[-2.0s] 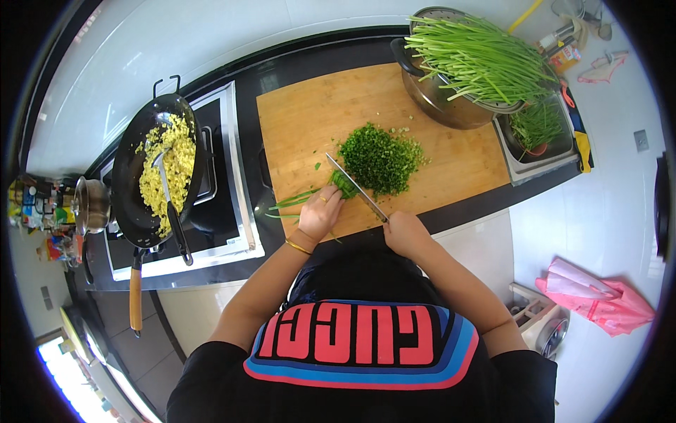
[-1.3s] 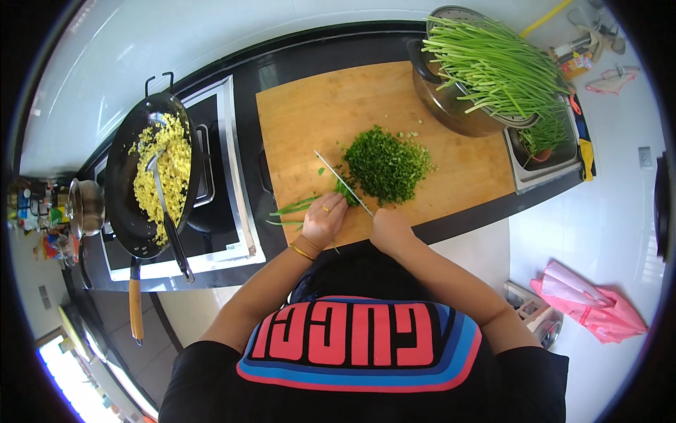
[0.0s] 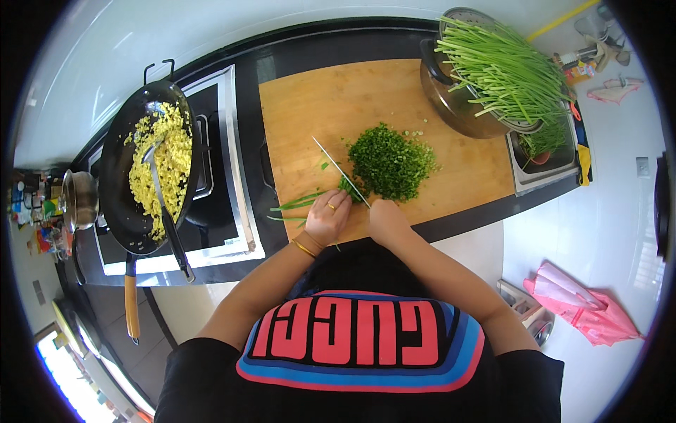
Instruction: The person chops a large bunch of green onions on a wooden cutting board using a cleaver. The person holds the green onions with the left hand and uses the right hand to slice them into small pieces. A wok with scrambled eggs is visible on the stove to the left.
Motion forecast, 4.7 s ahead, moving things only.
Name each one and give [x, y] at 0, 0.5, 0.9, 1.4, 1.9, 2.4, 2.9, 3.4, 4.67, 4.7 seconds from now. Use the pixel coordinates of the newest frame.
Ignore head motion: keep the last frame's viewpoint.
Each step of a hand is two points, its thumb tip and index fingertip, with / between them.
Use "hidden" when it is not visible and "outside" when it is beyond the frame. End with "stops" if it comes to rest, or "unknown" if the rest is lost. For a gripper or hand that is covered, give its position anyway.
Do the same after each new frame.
steel cleaver with wooden handle: [342, 173] [365, 185] [356, 190] [351, 198] [346, 174] [352, 197] [346, 201] [328, 177] [357, 190] [359, 192]
right hand: [373, 215]/[378, 219] [390, 228]/[397, 232] [392, 233]/[394, 235] [386, 244]/[386, 245] [374, 216]/[375, 220] [388, 243]/[390, 245] [384, 248]/[384, 250] [365, 221]/[366, 222] [386, 233]/[392, 236] [386, 233]/[391, 236]

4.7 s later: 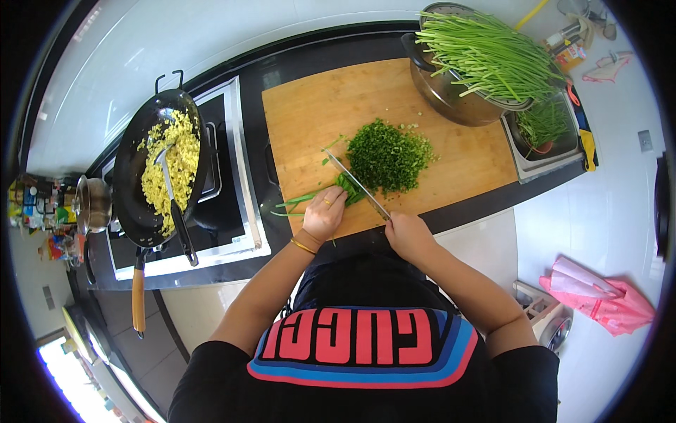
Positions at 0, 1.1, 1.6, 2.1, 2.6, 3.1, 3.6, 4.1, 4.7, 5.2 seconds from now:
steel cleaver with wooden handle: [359, 185] [354, 183] [342, 179] [353, 167] [354, 186] [336, 175] [350, 183] [353, 187] [347, 166] [351, 186]
right hand: [388, 224]/[394, 228] [385, 222]/[389, 224] [375, 219]/[379, 219] [376, 202]/[381, 204] [387, 224]/[391, 226] [368, 216]/[371, 217] [381, 219]/[386, 223] [382, 226]/[388, 230] [370, 203]/[375, 207] [380, 224]/[388, 229]

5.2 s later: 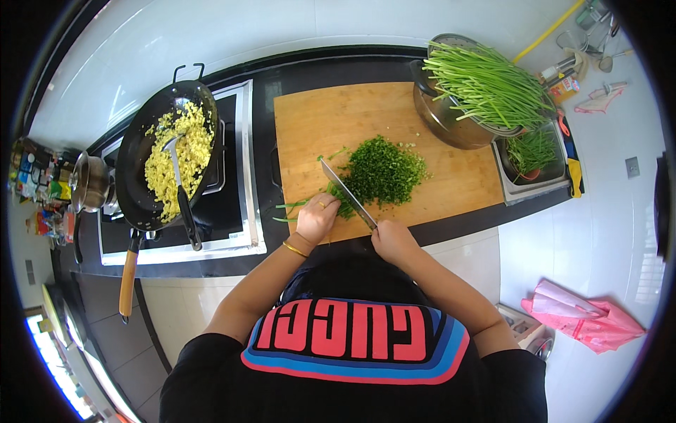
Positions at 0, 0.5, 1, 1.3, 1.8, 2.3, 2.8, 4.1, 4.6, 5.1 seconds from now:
steel cleaver with wooden handle: [350, 195] [336, 189] [341, 180] [361, 169] [363, 185] [361, 188] [355, 167] [348, 168] [360, 188] [348, 174]
left hand: [335, 208]/[338, 203] [335, 211]/[339, 205] [340, 211]/[339, 205] [349, 203]/[350, 197] [349, 194]/[348, 191] stops
right hand: [374, 232]/[381, 237] [361, 231]/[364, 234] [362, 218]/[367, 222] [380, 204]/[384, 210] [388, 222]/[393, 228] [389, 224]/[396, 230] [374, 203]/[379, 209] [370, 204]/[376, 210] [387, 225]/[395, 230] [370, 211]/[376, 214]

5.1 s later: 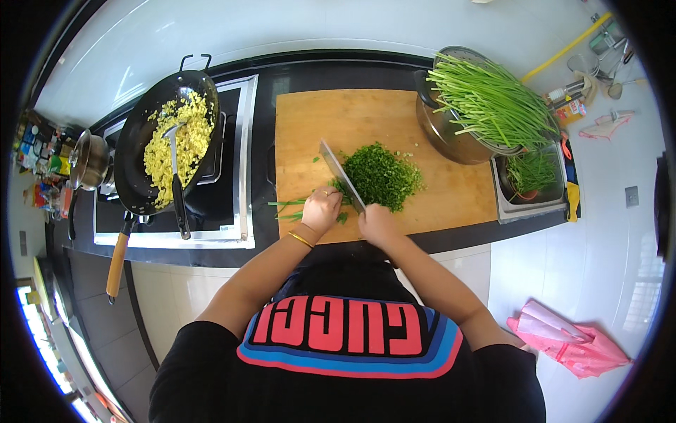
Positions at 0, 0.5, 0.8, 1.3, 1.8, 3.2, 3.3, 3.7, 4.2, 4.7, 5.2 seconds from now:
steel cleaver with wooden handle: [343, 178] [356, 195] [355, 195] [353, 195] [339, 189] [382, 183] [380, 182] [361, 188] [358, 163] [356, 157] [358, 154]
left hand: [340, 198]/[340, 197] [339, 198]/[339, 198] [338, 197]/[338, 197] [339, 199]/[338, 198] [339, 201]/[338, 201] [315, 179]/[313, 180] [319, 190]/[316, 190] [310, 160]/[315, 165] [285, 166]/[303, 175] [295, 168]/[304, 176] [330, 196]/[328, 191]
right hand: [362, 216]/[367, 221] [377, 233]/[384, 238] [378, 233]/[385, 238] [377, 235]/[383, 241] [364, 227]/[369, 232] [388, 224]/[390, 232] [386, 225]/[388, 232] [376, 229]/[382, 237] [347, 209]/[361, 218] [340, 204]/[348, 205] [347, 196]/[350, 200]

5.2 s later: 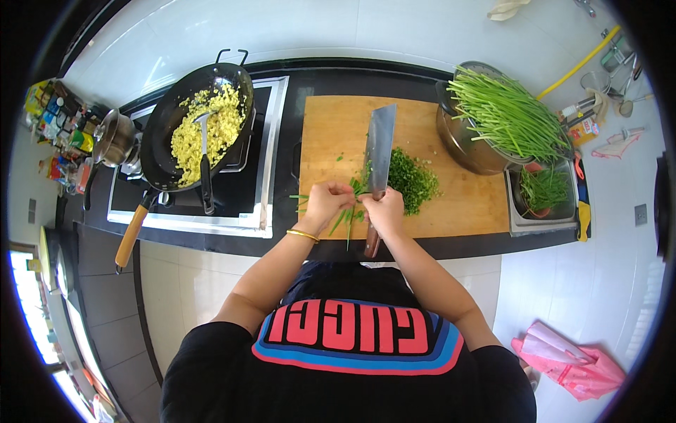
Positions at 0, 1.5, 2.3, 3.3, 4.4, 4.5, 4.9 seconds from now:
steel cleaver with wooden handle: [379, 154] [349, 199] [388, 181] [391, 183] [400, 183] stops
left hand: [349, 193]/[347, 189] [341, 208]/[339, 210] [351, 184]/[351, 180] [310, 202]/[310, 200] [303, 195]/[304, 192] [297, 197]/[297, 194] [317, 199]/[318, 196]
right hand: [366, 194]/[369, 198] [367, 235]/[372, 240] [393, 221]/[394, 229] [399, 222]/[399, 228] [405, 224]/[407, 232] stops

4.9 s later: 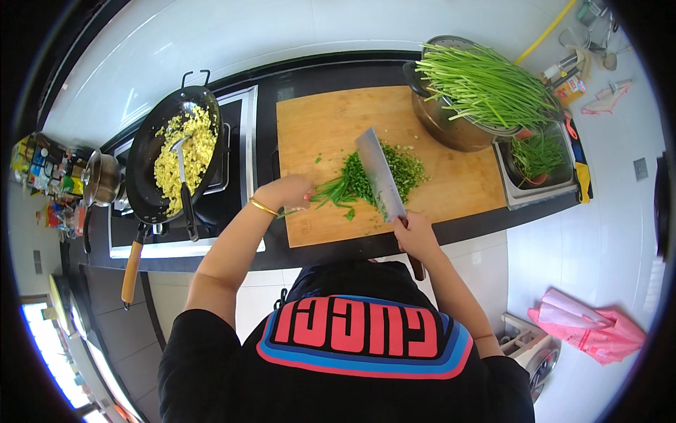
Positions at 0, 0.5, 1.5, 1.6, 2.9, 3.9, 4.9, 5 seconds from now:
steel cleaver with wooden handle: [382, 179] [375, 180] [355, 194] [349, 196] [372, 183] [384, 183] [363, 194] [362, 195]
small bunch of green onions: [332, 192] [332, 190] [328, 192] [326, 192] [342, 188] [347, 190] [342, 195] [342, 195]
left hand: [302, 205]/[304, 201] [316, 180]/[313, 176] [321, 190]/[317, 186] [321, 196]/[317, 191] [326, 184]/[325, 179] [345, 201]/[345, 194] [334, 202]/[335, 193] [333, 201]/[335, 191]
right hand: [393, 220]/[396, 228] [390, 221]/[395, 226] [371, 233]/[377, 239] [368, 234]/[374, 240] [381, 225]/[384, 232] [392, 223]/[394, 233] [386, 229]/[392, 233] [386, 229]/[392, 234]

